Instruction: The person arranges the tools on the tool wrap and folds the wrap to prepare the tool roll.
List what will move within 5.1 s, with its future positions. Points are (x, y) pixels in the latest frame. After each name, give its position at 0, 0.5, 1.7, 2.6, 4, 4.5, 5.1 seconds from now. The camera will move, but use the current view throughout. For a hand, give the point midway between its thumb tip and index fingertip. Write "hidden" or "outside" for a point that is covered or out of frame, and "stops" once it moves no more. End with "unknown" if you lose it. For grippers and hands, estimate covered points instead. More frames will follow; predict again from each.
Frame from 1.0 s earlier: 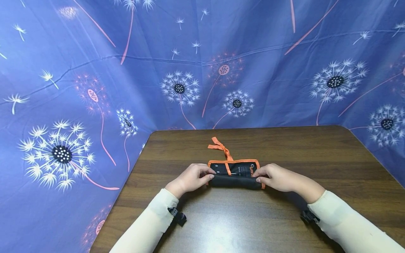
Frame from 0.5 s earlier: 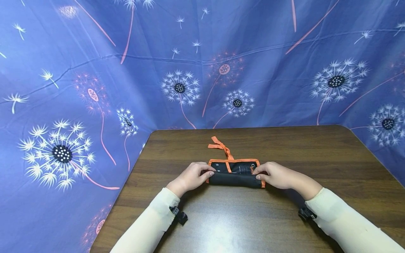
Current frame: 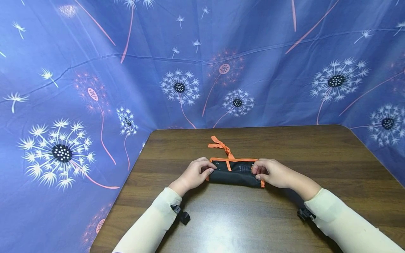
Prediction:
left hand: (218, 170) (218, 172) (220, 178) (219, 180) (219, 173) stops

